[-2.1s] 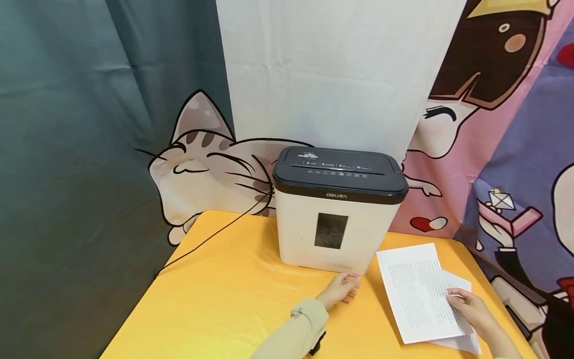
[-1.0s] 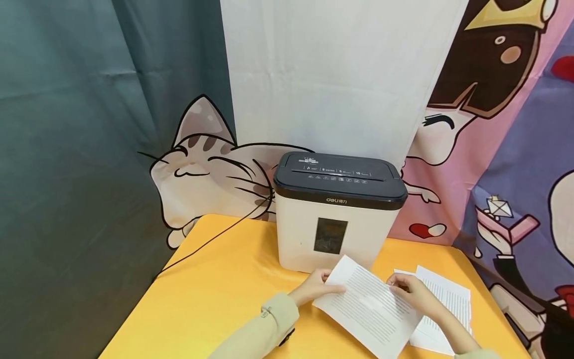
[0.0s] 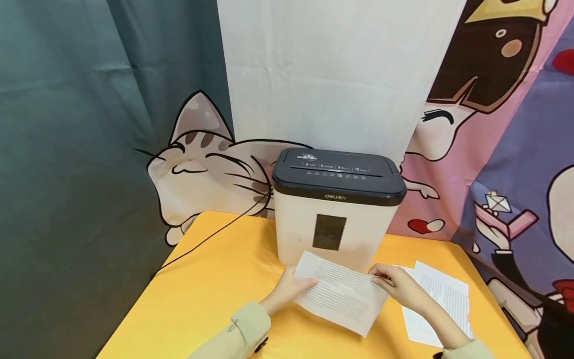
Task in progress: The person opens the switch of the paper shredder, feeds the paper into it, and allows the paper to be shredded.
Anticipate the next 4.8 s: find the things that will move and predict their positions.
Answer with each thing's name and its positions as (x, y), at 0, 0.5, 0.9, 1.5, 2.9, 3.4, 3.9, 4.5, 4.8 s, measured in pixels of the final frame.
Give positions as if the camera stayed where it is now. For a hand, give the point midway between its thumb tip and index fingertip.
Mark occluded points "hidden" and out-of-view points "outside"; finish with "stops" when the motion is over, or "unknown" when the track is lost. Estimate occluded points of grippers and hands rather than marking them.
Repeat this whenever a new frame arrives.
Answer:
printed paper sheet: (341, 293) (325, 283) (326, 281) (329, 272) (340, 184) (342, 154) (343, 142) (341, 148) (342, 150)
left hand: (317, 279) (300, 272) (300, 273) (291, 263) (284, 181) (291, 147) (299, 136) (298, 140) (299, 143)
right hand: (371, 282) (370, 275) (359, 274) (366, 266) (384, 180) (386, 145) (392, 140) (387, 147) (388, 150)

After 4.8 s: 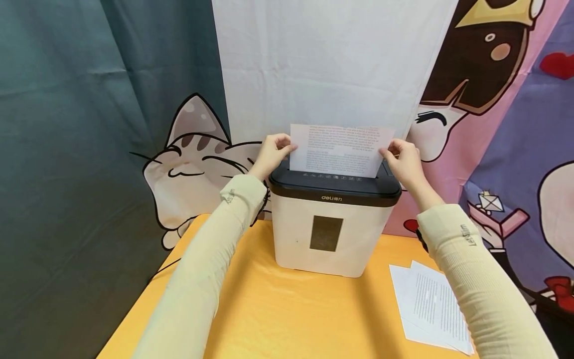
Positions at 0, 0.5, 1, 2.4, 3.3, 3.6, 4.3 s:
printed paper sheet: (338, 152) (336, 155) (336, 160) (334, 172) hidden hidden hidden
left hand: (295, 145) (295, 152) (293, 160) (302, 160) (301, 163) (300, 165) (301, 187)
right hand: (383, 152) (381, 157) (379, 163) (372, 169) (375, 170) (375, 172) (394, 193)

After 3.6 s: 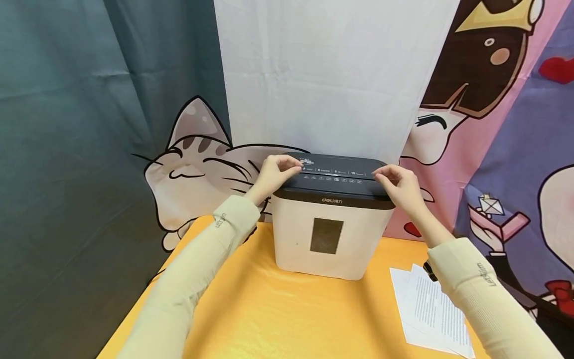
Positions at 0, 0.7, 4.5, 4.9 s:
printed paper sheet: (438, 309) (438, 309) hidden (420, 303)
left hand: (301, 167) (301, 188) (361, 320) (354, 315)
right hand: (376, 174) (394, 195) unknown

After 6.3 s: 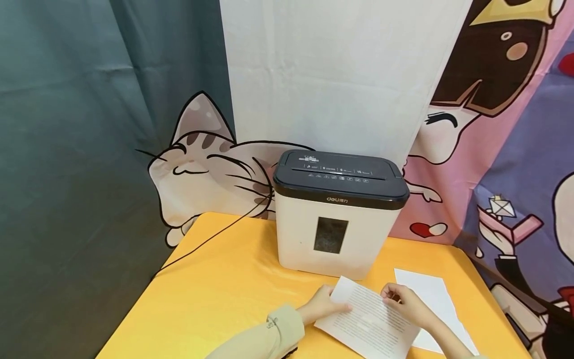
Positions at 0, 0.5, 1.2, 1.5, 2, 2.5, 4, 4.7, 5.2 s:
printed paper sheet: (369, 321) (359, 320) (332, 296) (329, 295) (330, 291) (329, 284) (333, 218) (343, 170) (346, 144)
left hand: (351, 306) (337, 305) (310, 284) (307, 283) (306, 283) (303, 276) (299, 209) (308, 158) (313, 134)
right hand: (383, 302) (377, 303) (371, 299) (363, 291) (363, 286) (363, 281) (371, 220) (383, 166) (388, 140)

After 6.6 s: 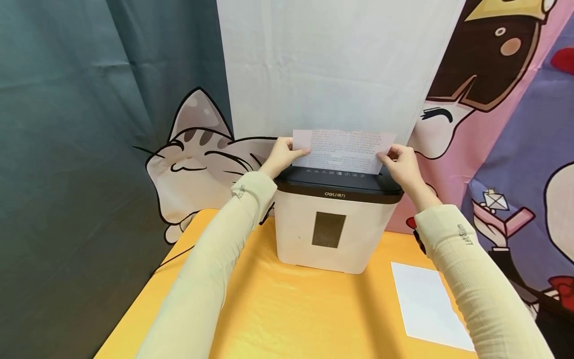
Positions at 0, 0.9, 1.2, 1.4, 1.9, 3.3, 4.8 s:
printed paper sheet: (341, 153) (339, 157) (338, 162) (338, 164) (337, 169) hidden hidden
left hand: (309, 151) (307, 150) (308, 150) (309, 151) (307, 154) (305, 173) (319, 242)
right hand: (378, 153) (377, 162) (377, 163) (375, 163) (373, 164) (406, 181) (454, 256)

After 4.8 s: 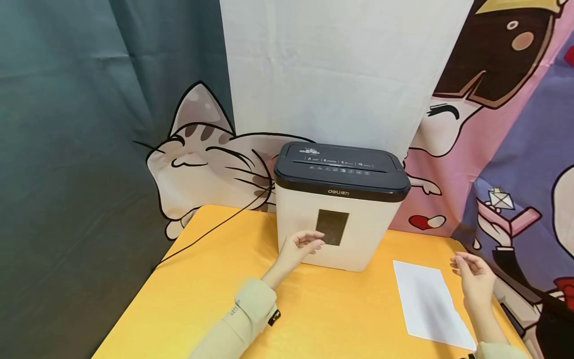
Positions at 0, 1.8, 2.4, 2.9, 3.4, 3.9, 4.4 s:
blank white paper sheet: (430, 304) hidden hidden (420, 303) (384, 306) (363, 306) (347, 292)
left hand: (322, 241) (346, 296) (344, 296) (347, 293) (348, 288) (342, 292) (326, 284)

